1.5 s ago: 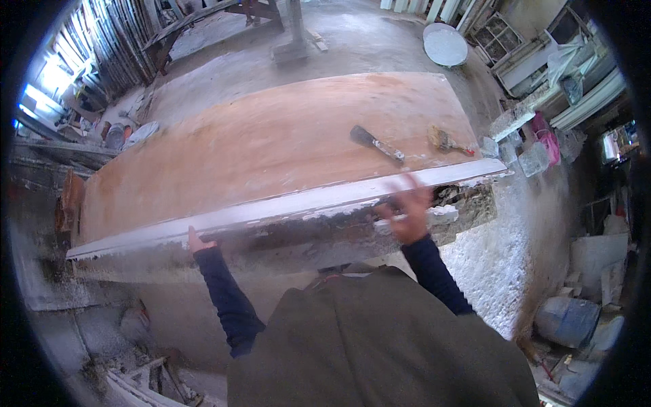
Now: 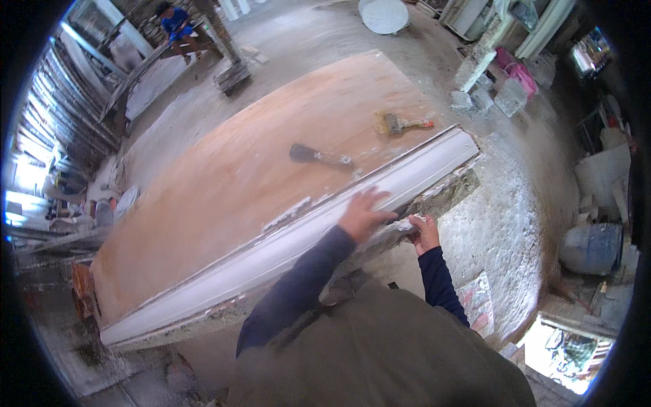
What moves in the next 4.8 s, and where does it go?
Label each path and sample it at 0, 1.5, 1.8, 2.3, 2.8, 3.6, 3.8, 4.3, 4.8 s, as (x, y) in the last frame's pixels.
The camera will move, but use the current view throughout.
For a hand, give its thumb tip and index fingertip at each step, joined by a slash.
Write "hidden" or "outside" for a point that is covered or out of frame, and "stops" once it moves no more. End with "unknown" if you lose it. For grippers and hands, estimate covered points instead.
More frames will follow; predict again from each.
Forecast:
lump of white plaster: (407, 224) (412, 229) (408, 226) (408, 224) (408, 227) (408, 228) (408, 228) (407, 226) (424, 210)
left hand: (370, 220)/(386, 212) (390, 219)/(410, 196) (382, 218)/(401, 189) (383, 218)/(397, 185) (383, 219)/(397, 186) (386, 224)/(397, 186) (386, 224)/(397, 185) (388, 222)/(397, 184) (340, 233)/(333, 198)
right hand: (413, 217)/(419, 212) (410, 228)/(418, 219) (407, 226)/(422, 220) (405, 223)/(407, 222) (400, 227)/(408, 224) (401, 229)/(411, 225) (402, 228)/(412, 225) (402, 225)/(411, 223) (416, 214)/(426, 205)

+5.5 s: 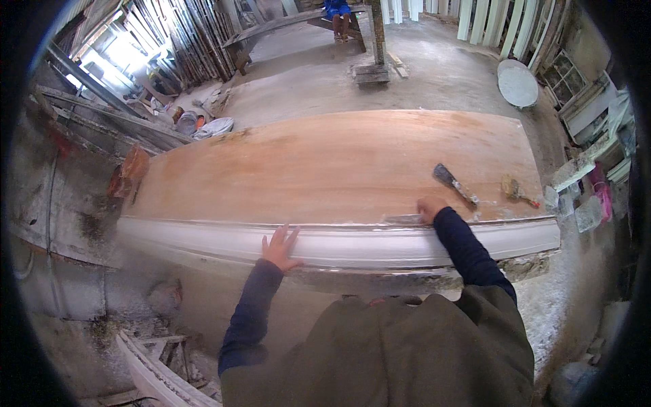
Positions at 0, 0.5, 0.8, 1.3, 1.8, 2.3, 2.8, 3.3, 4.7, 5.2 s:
narrow putty knife with pale handle: (455, 184) (455, 184) (455, 184) (456, 188) (409, 226) (401, 223) (413, 220) (398, 225) (346, 223) (327, 224)
flat strip of plaster scrap: (405, 219) (452, 287) hidden hidden hidden hidden hidden hidden hidden hidden
left hand: (304, 270)/(296, 230) (283, 240)/(283, 225) (364, 225)/(364, 220) (377, 230)/(378, 223) (318, 244)/(311, 229) (314, 244)/(309, 231) (292, 241)/(286, 231) (290, 243)/(286, 232) (280, 248)/(276, 239) (245, 253)/(240, 243)
right hand: (422, 218)/(421, 211) (469, 289)/(468, 282) (449, 225)/(450, 214) (460, 199)/(456, 185) (422, 231)/(409, 229) (419, 225)/(404, 224) (425, 219)/(411, 221) (413, 224)/(401, 222) (360, 225)/(353, 224) (330, 225)/(328, 223)

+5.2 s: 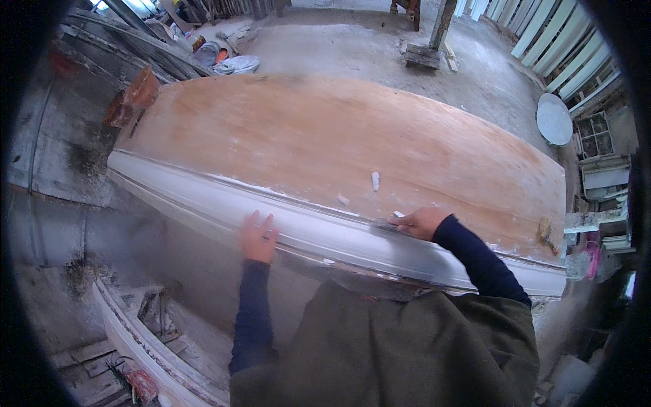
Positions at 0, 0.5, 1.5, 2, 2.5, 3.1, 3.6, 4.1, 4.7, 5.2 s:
narrow putty knife with pale handle: (395, 223) (379, 220) (323, 200) (237, 165) (191, 150) (165, 167) (146, 168) (141, 155) (133, 156) (130, 154)
wide scraper with dark handle: hidden (135, 122) (135, 122) (135, 122) (135, 122) (139, 124) (115, 146) (111, 154) (101, 147) (104, 146)
left hand: (278, 231)/(273, 217) (260, 238)/(253, 223) (268, 341)/(265, 339) (172, 252)/(164, 246) (150, 176)/(150, 168) (143, 138)/(142, 131) (117, 154)/(122, 147) (113, 161)/(116, 157) (103, 157)/(106, 151) (106, 154)/(109, 149)
right hand: (397, 224)/(391, 220) (385, 220)/(379, 215) (329, 204)/(323, 195) (233, 167)/(240, 167) (191, 156)/(194, 151) (162, 175)/(167, 166) (145, 172)/(147, 164) (142, 156)/(144, 155) (132, 156)/(135, 155) (129, 155)/(132, 154)

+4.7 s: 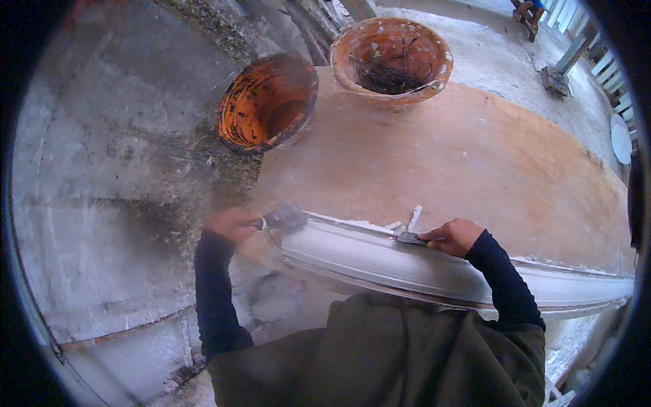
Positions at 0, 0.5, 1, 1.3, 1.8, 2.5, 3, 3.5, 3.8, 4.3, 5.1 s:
narrow putty knife with pale handle: (419, 239) (404, 234) (358, 224) (346, 224) (359, 223) (363, 226) (345, 221) (367, 223) (379, 231) (420, 239) (385, 232)
wide scraper with dark handle: (271, 220) (264, 209) (273, 198) (265, 203) (274, 199) (280, 205) (300, 204) (289, 205) (345, 200) (356, 199) (390, 212)
left hand: (253, 232)/(258, 214) (250, 216)/(254, 203) (261, 206)/(265, 197) (252, 210)/(255, 201) (260, 207)/(264, 197) (268, 216)/(273, 204) (287, 216)/(289, 207) (280, 211)/(283, 205) (328, 199)/(329, 195) (343, 199)/(346, 195) (369, 208)/(379, 203)
right hand: (428, 244)/(421, 237) (415, 241)/(407, 233) (378, 230)/(370, 224) (363, 229)/(357, 223) (372, 226)/(365, 220) (371, 228)/(365, 223) (359, 226)/(359, 223) (382, 228)/(372, 223) (400, 241)/(388, 231) (435, 254)/(423, 237) (399, 241)/(391, 232)

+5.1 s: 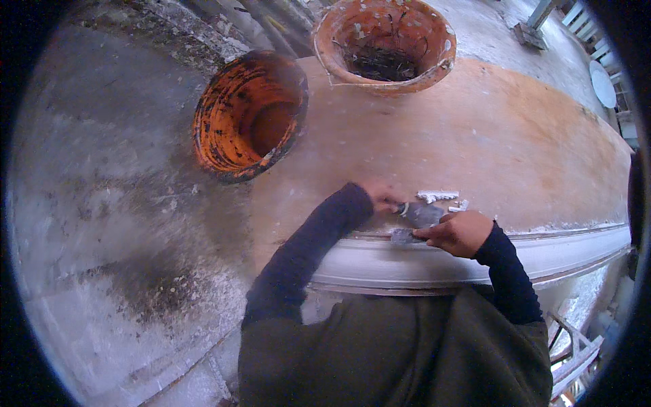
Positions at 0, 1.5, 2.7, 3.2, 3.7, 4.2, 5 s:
narrow putty knife with pale handle: (413, 236) (336, 221) (511, 245) (520, 260) (529, 262) (545, 267) (535, 223)
wide scraper with dark handle: (411, 211) (313, 222) (402, 209) (379, 186) (454, 197) (509, 212) (448, 218)
left hand: (385, 209)/(393, 200) (294, 246)/(301, 218) (391, 210)/(394, 201) (371, 188)/(376, 176) (440, 194)/(442, 187) (496, 209)/(496, 201) (435, 224)/(435, 213)
right hand: (430, 243)/(419, 234) (348, 228)/(339, 224) (519, 262)/(516, 245) (525, 277)/(526, 258) (531, 279)/(533, 260) (548, 279)/(549, 264) (546, 227)/(539, 219)

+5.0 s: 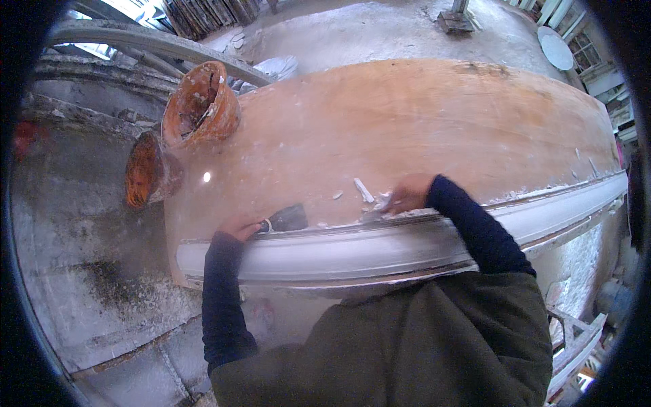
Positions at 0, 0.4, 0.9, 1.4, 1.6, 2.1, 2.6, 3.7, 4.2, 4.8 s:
narrow putty knife with pale handle: (380, 213) (357, 221) (353, 199) (477, 223) (467, 222) (476, 236) (479, 239) (479, 199) (521, 194) (533, 187)
wide scraper with dark handle: (276, 222) (283, 219) (305, 210) (316, 192) (324, 203) (350, 203) (373, 177) (397, 204) (409, 205) (457, 191)
left hand: (258, 227)/(260, 218) (265, 224)/(269, 214) (287, 213)/(292, 207) (301, 196)/(302, 189) (314, 205)/(314, 201) (344, 205)/(348, 197) (364, 183)/(368, 175) (388, 212)/(385, 201) (399, 211)/(395, 201) (448, 192)/(446, 185)
right hand: (399, 214)/(390, 208) (374, 222)/(368, 216) (371, 204)/(364, 197) (480, 233)/(477, 221) (472, 238)/(470, 223) (480, 252)/(480, 236) (482, 254)/(483, 237) (497, 203)/(487, 194) (529, 198)/(522, 193) (543, 187)/(536, 183)

